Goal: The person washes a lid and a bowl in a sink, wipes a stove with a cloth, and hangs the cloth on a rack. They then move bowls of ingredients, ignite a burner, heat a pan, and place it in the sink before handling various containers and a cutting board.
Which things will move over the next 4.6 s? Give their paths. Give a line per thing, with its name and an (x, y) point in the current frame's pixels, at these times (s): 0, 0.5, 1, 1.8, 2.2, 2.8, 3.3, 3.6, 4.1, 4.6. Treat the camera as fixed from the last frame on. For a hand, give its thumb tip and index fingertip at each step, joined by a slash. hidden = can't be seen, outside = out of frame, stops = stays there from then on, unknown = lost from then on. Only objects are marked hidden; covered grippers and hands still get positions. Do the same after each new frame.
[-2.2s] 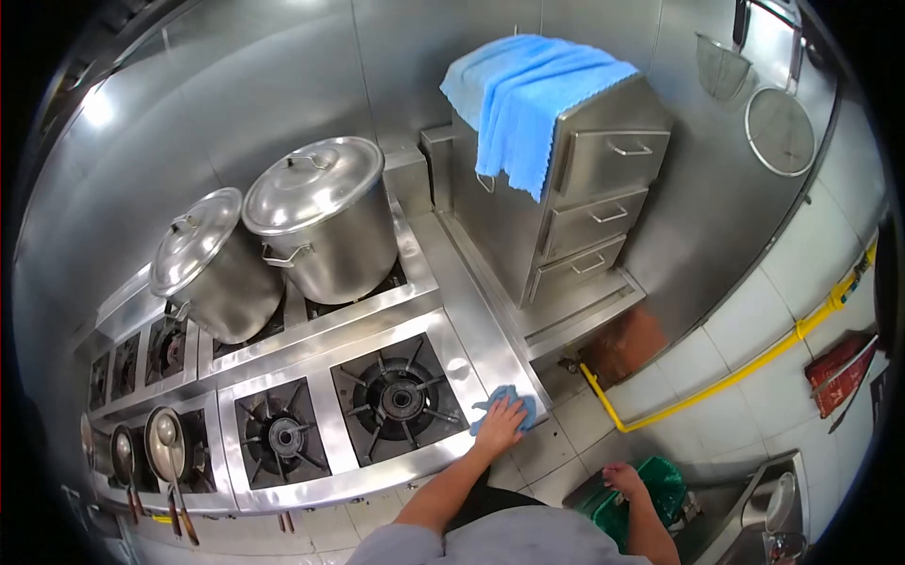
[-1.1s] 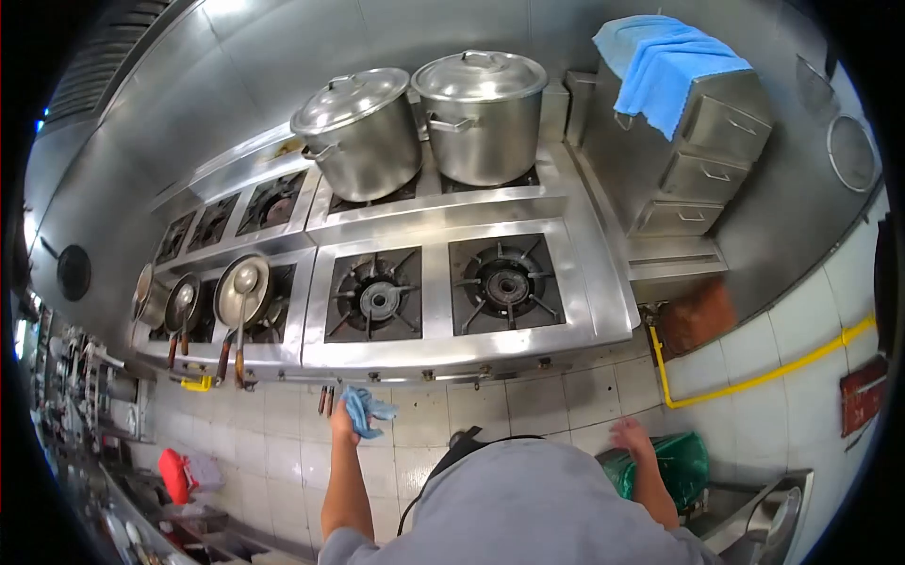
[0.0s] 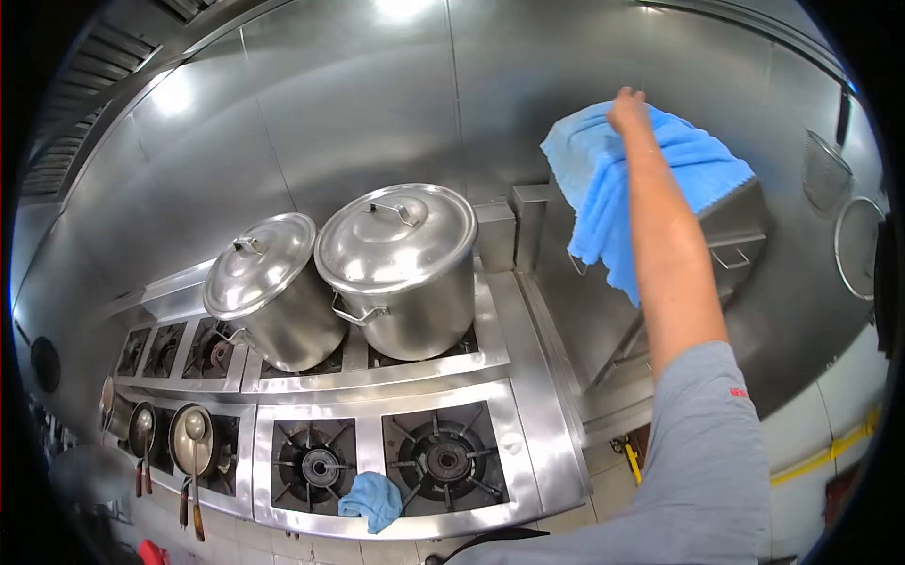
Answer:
long pale blue towel: hidden hidden (613, 39) outside hidden hidden hidden hidden hidden hidden

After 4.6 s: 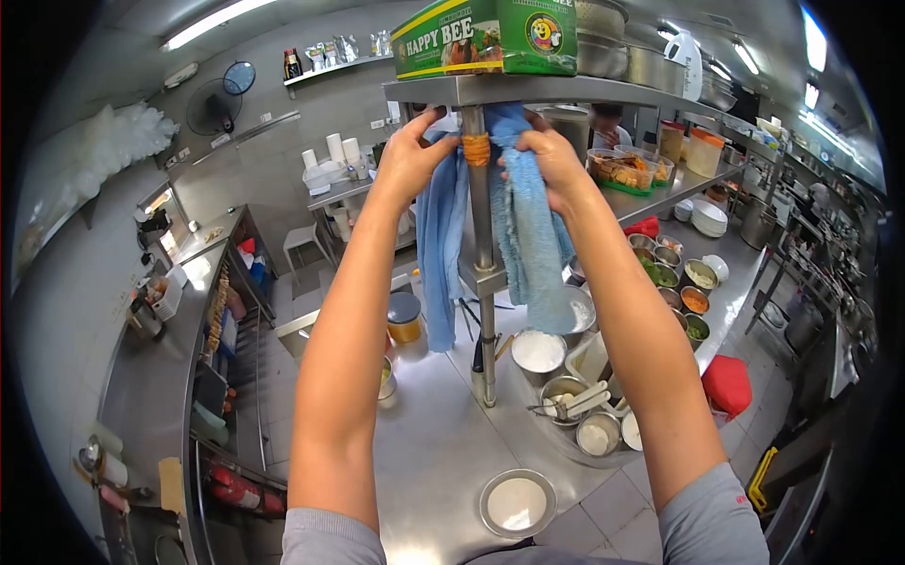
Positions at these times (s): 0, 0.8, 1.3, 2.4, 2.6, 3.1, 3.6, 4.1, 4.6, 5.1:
long pale blue towel: (532, 219) (521, 195) (403, 284) (464, 245) (468, 253) (456, 276) stops
left hand: (454, 140)/(444, 114) (414, 103)/(412, 100) (407, 238)/(410, 227) (422, 267)/(454, 265) (441, 304)/(455, 300) (381, 421)/(383, 420) (539, 556)/outside outside outside outside
right hand: (516, 139)/(509, 114) (516, 140)/(509, 108) (509, 155)/(526, 140) (454, 309)/(484, 252) (467, 288)/(485, 232) (583, 522)/(581, 513) outside outside outside outside

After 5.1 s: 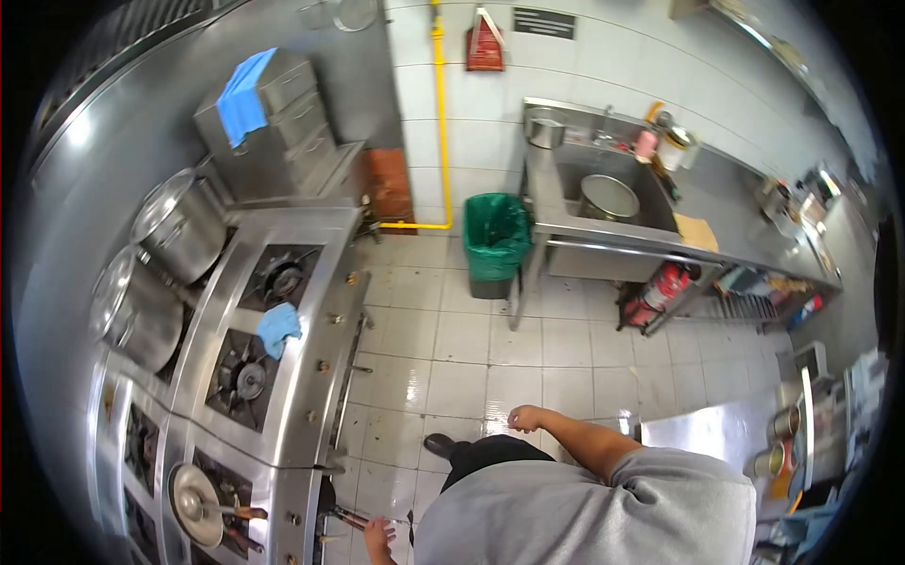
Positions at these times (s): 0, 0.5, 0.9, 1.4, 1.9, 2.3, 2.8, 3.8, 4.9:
left hand: (381, 515)/(383, 514) (436, 519)/(436, 518) (436, 438)/(435, 442) (499, 376)/(494, 378) (486, 326)/(485, 333) (497, 250)/(495, 255) (527, 353)/(526, 363) (334, 531)/(334, 530) (234, 510)/(241, 510)
right hand: (508, 425)/(511, 424) (570, 424)/(571, 416) (603, 377)/(601, 373) (626, 314)/(623, 314) (646, 203)/(646, 210) (619, 210)/(619, 219) (608, 210)/(602, 218) (494, 224)/(489, 228) (235, 452)/(249, 465)

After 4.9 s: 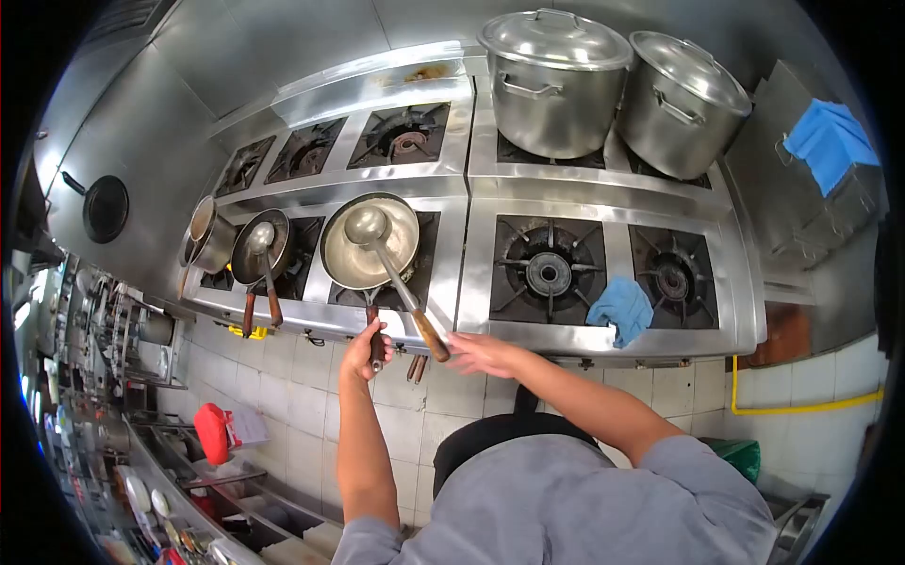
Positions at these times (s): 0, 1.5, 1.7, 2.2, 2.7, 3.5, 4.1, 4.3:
silver frying pan with dark handle: (369, 242) (485, 297) (614, 404) outside outside outside stops
left hand: (379, 322)/(383, 325) (403, 427)/(402, 418) (492, 498)/(494, 490) outside outside (744, 564)/outside unknown
right hand: (453, 332)/(444, 338) (507, 436)/(519, 423) (552, 509)/(562, 503) outside outside outside unknown

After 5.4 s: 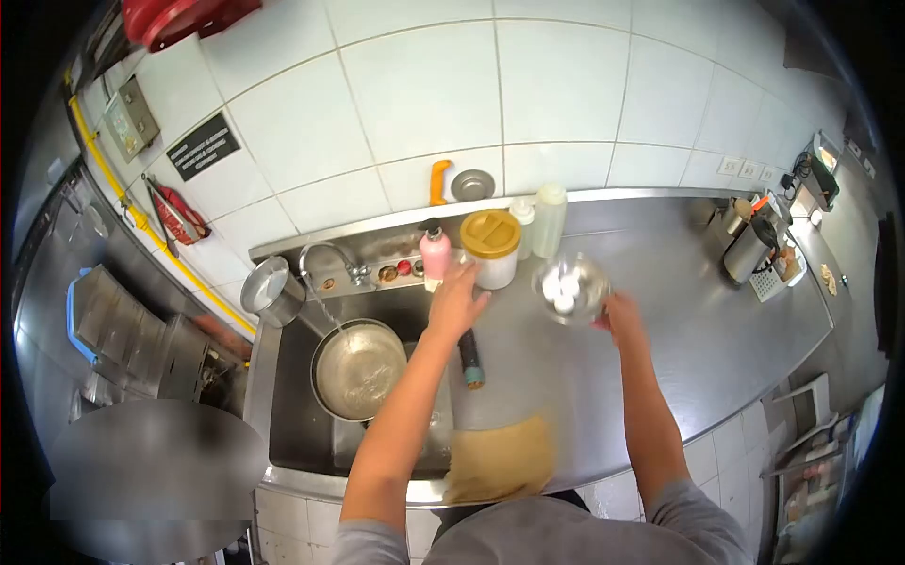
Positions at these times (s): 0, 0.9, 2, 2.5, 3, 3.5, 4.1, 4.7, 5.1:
steel bowl of eggs: (570, 288) (600, 318) stops
white plastic jar: (493, 266) (524, 325) (352, 386) (328, 395) (330, 395) (332, 397) (370, 368) (515, 310) (498, 296)
round yellow lid: (491, 233) (524, 305) (628, 348) (642, 366) (629, 371) (626, 373) (602, 343) (516, 272) (493, 263)
left hand: (485, 293)/(477, 265) (543, 335)/(480, 303) (338, 323)/(334, 349) (344, 335)/(339, 345) (346, 335)/(344, 346) (344, 332)/(344, 345) (359, 317)/(347, 339) (536, 299)/(499, 265) (516, 288)/(492, 254)
right hand: (603, 295)/(599, 296) (492, 313)/(505, 305) (647, 301)/(627, 316) (659, 321)/(640, 338) (647, 323)/(628, 341) (640, 326)/(624, 345) (613, 306)/(605, 325) (516, 276)/(517, 267) (501, 259)/(497, 246)

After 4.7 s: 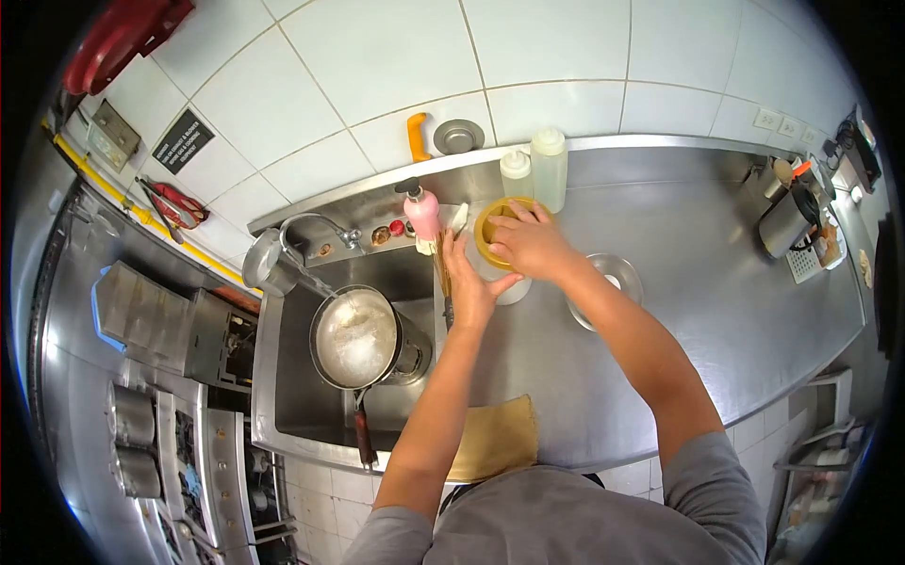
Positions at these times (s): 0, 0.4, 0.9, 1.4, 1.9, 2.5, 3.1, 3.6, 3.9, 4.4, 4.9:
steel bowl of eggs: (608, 287) (608, 287) (604, 294) (505, 182) (473, 162) hidden hidden hidden hidden hidden hidden
white plastic jar: (509, 275) (492, 258) (482, 223) (482, 223) (482, 223) hidden hidden hidden hidden hidden hidden
round yellow lid: (509, 233) (485, 222) (476, 190) (476, 190) (476, 190) hidden hidden hidden hidden hidden hidden
left hand: (519, 272)/(471, 234) (500, 256)/(468, 219) (506, 308)/(497, 284) (490, 465)/(489, 445) (404, 484)/(399, 475) (309, 558)/(302, 552) outside unknown
right hand: (494, 246)/(499, 233) (481, 224)/(476, 208) (638, 299)/(646, 293) (543, 193)/(543, 198) (514, 174)/(514, 173) (284, 463)/(283, 456) (337, 476)/(339, 470) (254, 521)/(257, 520) (251, 537)/(252, 535) (263, 531)/(265, 530) (262, 562)/(263, 559)

